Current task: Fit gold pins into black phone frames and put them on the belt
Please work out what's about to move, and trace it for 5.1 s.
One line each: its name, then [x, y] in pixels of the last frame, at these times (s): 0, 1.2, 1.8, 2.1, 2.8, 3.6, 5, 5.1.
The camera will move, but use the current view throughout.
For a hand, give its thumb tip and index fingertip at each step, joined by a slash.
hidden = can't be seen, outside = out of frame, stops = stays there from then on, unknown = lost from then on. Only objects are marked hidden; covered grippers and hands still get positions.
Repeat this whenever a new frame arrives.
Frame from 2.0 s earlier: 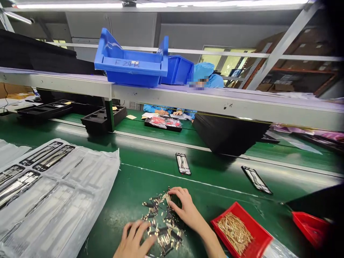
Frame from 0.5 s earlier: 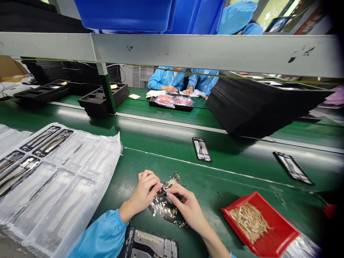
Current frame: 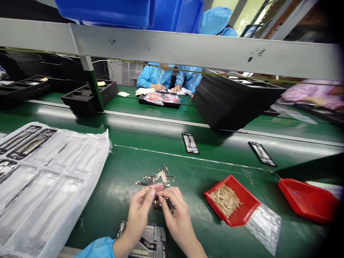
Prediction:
black phone frame: [145, 240] [145, 240] [139, 240] [137, 239] [138, 239] [143, 241] [142, 246] [143, 246]
left hand: [153, 191]/[159, 186] [173, 242]/[170, 225] [139, 255]/[143, 220] [137, 257]/[140, 223] [137, 257]/[140, 224] [140, 257]/[141, 234] [141, 236]/[144, 218] [141, 233]/[145, 216]

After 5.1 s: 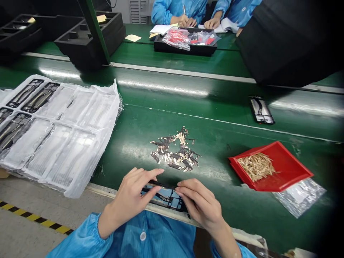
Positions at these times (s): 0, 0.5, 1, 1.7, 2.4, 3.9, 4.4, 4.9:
black phone frame: [162, 197] [162, 188] [162, 186] [160, 188] [160, 191] [193, 97] [237, 88] [237, 88]
left hand: [158, 185]/[162, 172] [154, 182]/[157, 185] [152, 181]/[155, 188] [153, 184]/[150, 199] [152, 190]/[150, 203] [133, 199]/[139, 194] [7, 131]/outside unknown
right hand: [183, 191]/[175, 191] [181, 196]/[173, 195] [182, 196]/[171, 193] [178, 194]/[174, 197] [174, 197]/[174, 198] [201, 95]/[198, 104] unknown

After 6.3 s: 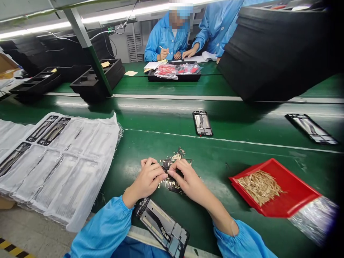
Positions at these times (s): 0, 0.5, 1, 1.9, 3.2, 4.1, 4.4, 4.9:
black phone frame: [161, 226] [161, 226] [161, 226] [161, 226] [163, 230] [168, 233] [171, 235] [173, 233]
left hand: [168, 174]/[165, 181] [162, 169]/[159, 179] [162, 170]/[167, 170] [199, 218]/[183, 231] [161, 244]/[169, 210] [161, 241]/[163, 222] [167, 245]/[166, 222] [172, 248]/[171, 209]
right hand: [170, 170]/[172, 176] [175, 169]/[171, 170] [170, 174]/[169, 177] [238, 218]/[228, 207] [181, 226]/[182, 235] [181, 230]/[180, 215] [182, 224]/[180, 228] [187, 219]/[183, 223]

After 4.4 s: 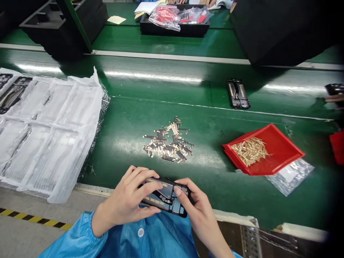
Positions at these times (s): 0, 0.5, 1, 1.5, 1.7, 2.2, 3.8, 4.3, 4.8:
black phone frame: [164, 196] [168, 198] [164, 204] [162, 192] [160, 192] [161, 207] [208, 30] stops
black phone frame: hidden hidden hidden hidden hidden hidden outside outside [32, 182]
left hand: [159, 205]/[160, 186] [164, 207]/[165, 175] [162, 199]/[162, 175] [148, 179]/[151, 189] [147, 182]/[151, 193] [153, 183]/[161, 185] outside outside outside
right hand: [175, 186]/[172, 190] [181, 182]/[176, 185] [181, 183]/[176, 184] [178, 187]/[176, 190] [174, 187]/[174, 189] [173, 186]/[172, 192] unknown

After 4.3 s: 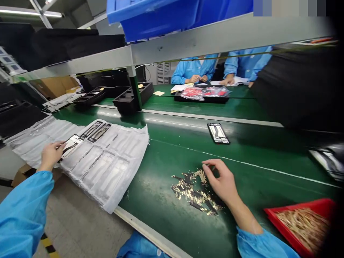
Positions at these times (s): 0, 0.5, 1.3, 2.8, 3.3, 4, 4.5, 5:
black phone frame: [69, 146] [119, 184] [187, 235] [187, 235] [187, 235] [187, 235] [187, 235] [184, 235]
left hand: [65, 143]/[64, 143] [101, 180]/[110, 176] [184, 217]/[185, 230] [170, 193]/[171, 190] [204, 244]/outside [203, 234]/[203, 223] [201, 237]/[202, 229] [179, 251]/[184, 220]
right hand: [204, 166]/[203, 165] [186, 192]/[185, 198] [198, 229]/[193, 221] outside/[339, 250] [215, 242]/[206, 233] [297, 242]/[293, 232] [211, 242]/[201, 236] [199, 232]/[200, 239]

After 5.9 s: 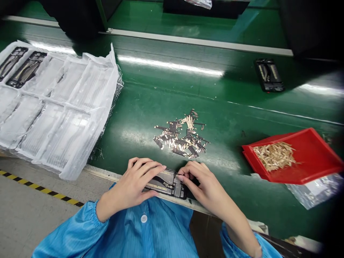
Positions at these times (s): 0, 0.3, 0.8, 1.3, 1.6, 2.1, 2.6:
black phone frame: [163, 183] [163, 183] [163, 183] [173, 187] [174, 187] [174, 189] [173, 176]
left hand: [159, 192]/[166, 168] [159, 192]/[165, 168] [159, 192]/[166, 167] [163, 193]/[169, 182] [165, 195]/[174, 167] [166, 198]/[176, 168] [166, 171]/[168, 170]
right hand: [181, 174]/[180, 179] [180, 174]/[180, 179] [179, 175]/[177, 176] [185, 179]/[183, 179] [186, 178]/[183, 175] [190, 177]/[189, 175] [190, 181]/[186, 182]

